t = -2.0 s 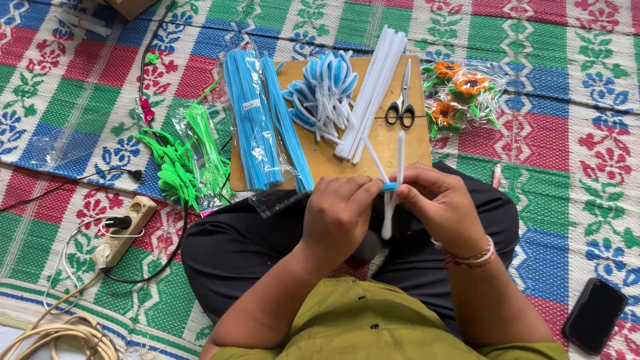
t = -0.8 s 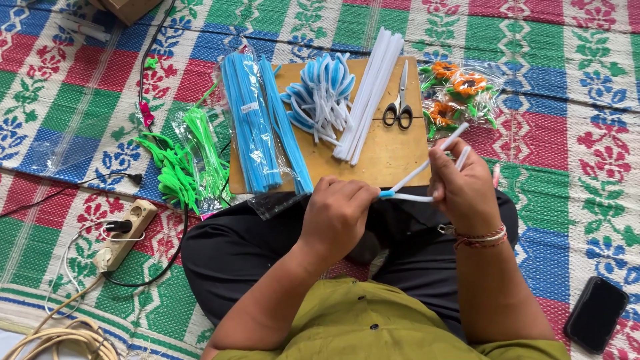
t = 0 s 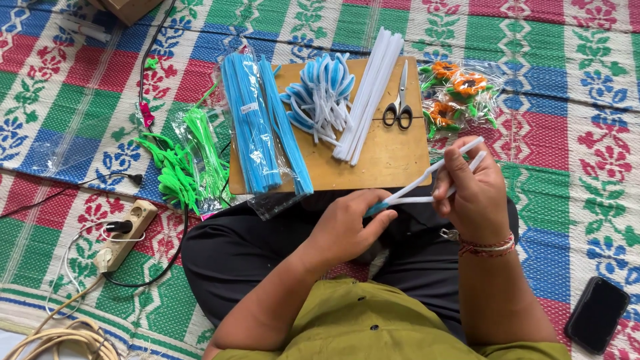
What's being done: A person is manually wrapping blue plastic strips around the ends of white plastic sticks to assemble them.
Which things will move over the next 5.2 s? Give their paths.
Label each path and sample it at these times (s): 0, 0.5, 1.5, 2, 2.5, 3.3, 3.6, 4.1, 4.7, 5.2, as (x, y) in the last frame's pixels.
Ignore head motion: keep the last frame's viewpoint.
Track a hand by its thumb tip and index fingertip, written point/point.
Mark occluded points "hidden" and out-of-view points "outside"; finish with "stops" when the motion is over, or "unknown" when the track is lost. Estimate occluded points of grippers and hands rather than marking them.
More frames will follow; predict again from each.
white and blue pipe cleaner piece: (388, 202) (386, 191) (387, 198) (386, 203) (384, 225) (383, 222) (381, 208) (382, 202) (382, 214) (383, 218)
left hand: (390, 214)/(392, 201) (376, 199)/(387, 209) (376, 202)/(380, 210) (375, 206)/(374, 215) (375, 220)/(370, 229) (379, 229)/(375, 228) (374, 213)/(367, 218) (380, 206)/(376, 205) (374, 217)/(373, 218) (376, 221)/(374, 223)
right hand: (457, 148)/(452, 150) (414, 184)/(428, 143) (397, 192)/(400, 200) (389, 199)/(390, 198) (389, 212)/(386, 218) (383, 217)/(384, 221) (382, 207)/(387, 210) (384, 201)/(391, 206) (394, 210)/(392, 212) (389, 214)/(386, 215)

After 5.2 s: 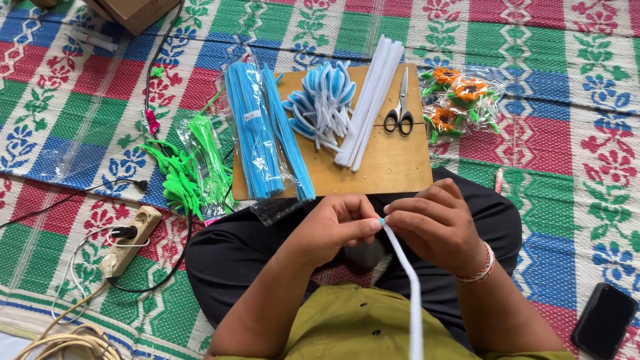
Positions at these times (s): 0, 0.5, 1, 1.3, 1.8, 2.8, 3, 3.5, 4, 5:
white and blue pipe cleaner piece: (384, 222) (388, 216) (386, 204) (384, 203) (376, 199) (380, 197) (378, 205) (384, 208) (370, 200) (356, 197)
left hand: (377, 225)/(376, 227) (382, 214)/(386, 220) (381, 204)/(384, 204) (382, 205)/(382, 208) (379, 206)/(380, 212) (336, 178)/(334, 158) (379, 218)/(386, 206) (378, 214)/(390, 226) (373, 186)/(389, 194) (354, 181)/(363, 188)
right hand: (389, 219)/(387, 220) (389, 215)/(394, 226) (387, 204)/(386, 202) (385, 203)/(388, 195) (383, 205)/(381, 201) (412, 189)/(406, 186) (391, 206)/(383, 210) (393, 202)/(390, 201) (387, 194)/(387, 190) (361, 203)/(359, 199)

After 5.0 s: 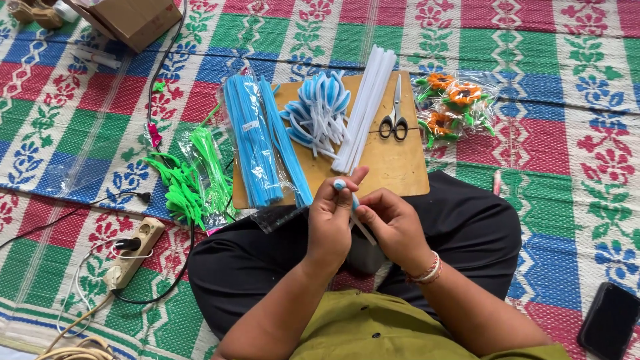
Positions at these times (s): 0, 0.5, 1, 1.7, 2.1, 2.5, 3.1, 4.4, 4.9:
white and blue pipe cleaner piece: (353, 202) (355, 197) (374, 211) (378, 228) (381, 220) (382, 216) (379, 207) (373, 221) (372, 208)
left hand: (349, 186)/(359, 193) (346, 186)/(353, 191) (372, 217)/(377, 213) (374, 228)/(378, 236) (380, 223)/(372, 235) (378, 223)/(378, 239) (373, 213)/(379, 233) (366, 221)/(370, 233) (366, 212)/(369, 230)
right hand: (358, 207)/(357, 204) (361, 210)/(362, 199) (383, 216)/(380, 220) (385, 230)/(387, 229) (387, 221)/(388, 220) (388, 215)/(388, 210) (383, 208)/(382, 206) (387, 208)/(382, 215) (375, 218)/(374, 203)

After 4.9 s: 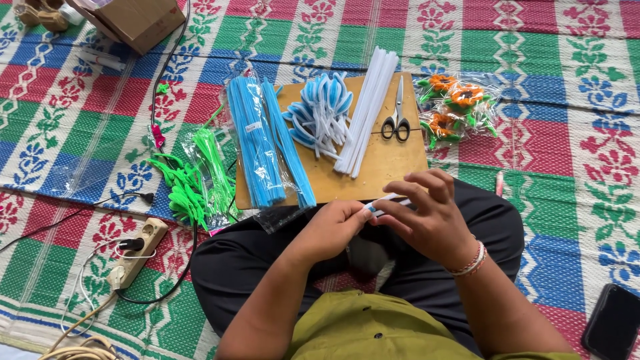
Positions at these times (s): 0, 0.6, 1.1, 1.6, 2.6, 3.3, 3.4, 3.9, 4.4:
white and blue pipe cleaner piece: (372, 208) (371, 215) (373, 212) (370, 212) (363, 188) (368, 187) (364, 184) (381, 224) (366, 188)
left hand: (366, 212)/(370, 230) (371, 219)/(379, 232) (369, 220)/(376, 226) (364, 216)/(368, 223) (363, 190)/(360, 196) (364, 192)/(363, 196) (361, 188)/(360, 194) (373, 222)/(373, 225) (362, 192)/(361, 198)
right hand: (375, 218)/(374, 203) (376, 211)/(376, 213) (378, 207)/(379, 212) (387, 210)/(381, 213) (368, 199)/(364, 196) (368, 197)/(369, 200) (364, 197)/(365, 194) (379, 220)/(382, 220) (364, 195)/(366, 193)

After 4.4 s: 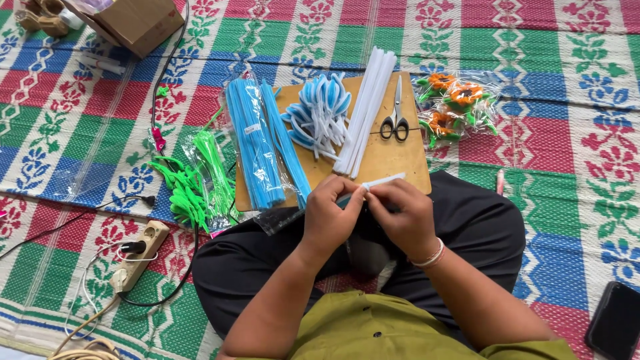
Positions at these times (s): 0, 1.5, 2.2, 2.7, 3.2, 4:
white and blue pipe cleaner piece: (366, 186) (381, 196) (387, 207) (379, 199) (370, 190) (378, 204)
left hand: (362, 190)/(361, 197) (376, 194)/(382, 207) (375, 208)/(381, 218) (373, 198)/(379, 201) (368, 190)/(371, 201) (371, 201)/(374, 206)
right hand: (364, 193)/(366, 191) (391, 198)/(385, 203) (395, 203)/(394, 205) (398, 195)/(399, 196) (394, 209)/(393, 196) (393, 195)/(392, 214)

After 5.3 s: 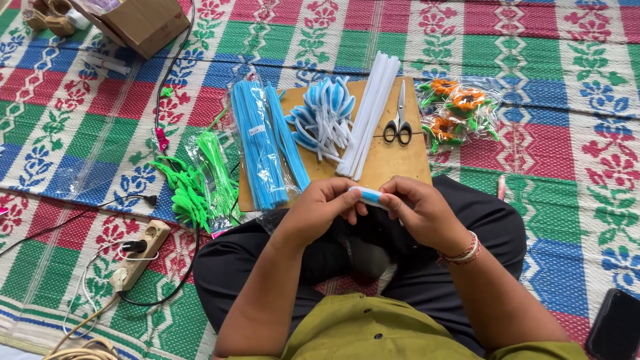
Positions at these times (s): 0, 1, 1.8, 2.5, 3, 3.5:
white and blue pipe cleaner piece: (369, 196) (364, 213) (366, 207) (362, 210) (365, 212) (366, 204)
left hand: (358, 190)/(367, 198) (371, 216)/(370, 228) (363, 210)/(363, 228) (357, 213)/(357, 226) (363, 209)/(363, 228) (360, 204)/(359, 220)
right hand: (381, 197)/(379, 206) (378, 213)/(381, 223) (374, 204)/(375, 214) (370, 210)/(376, 224) (368, 210)/(379, 226) (375, 205)/(376, 205)

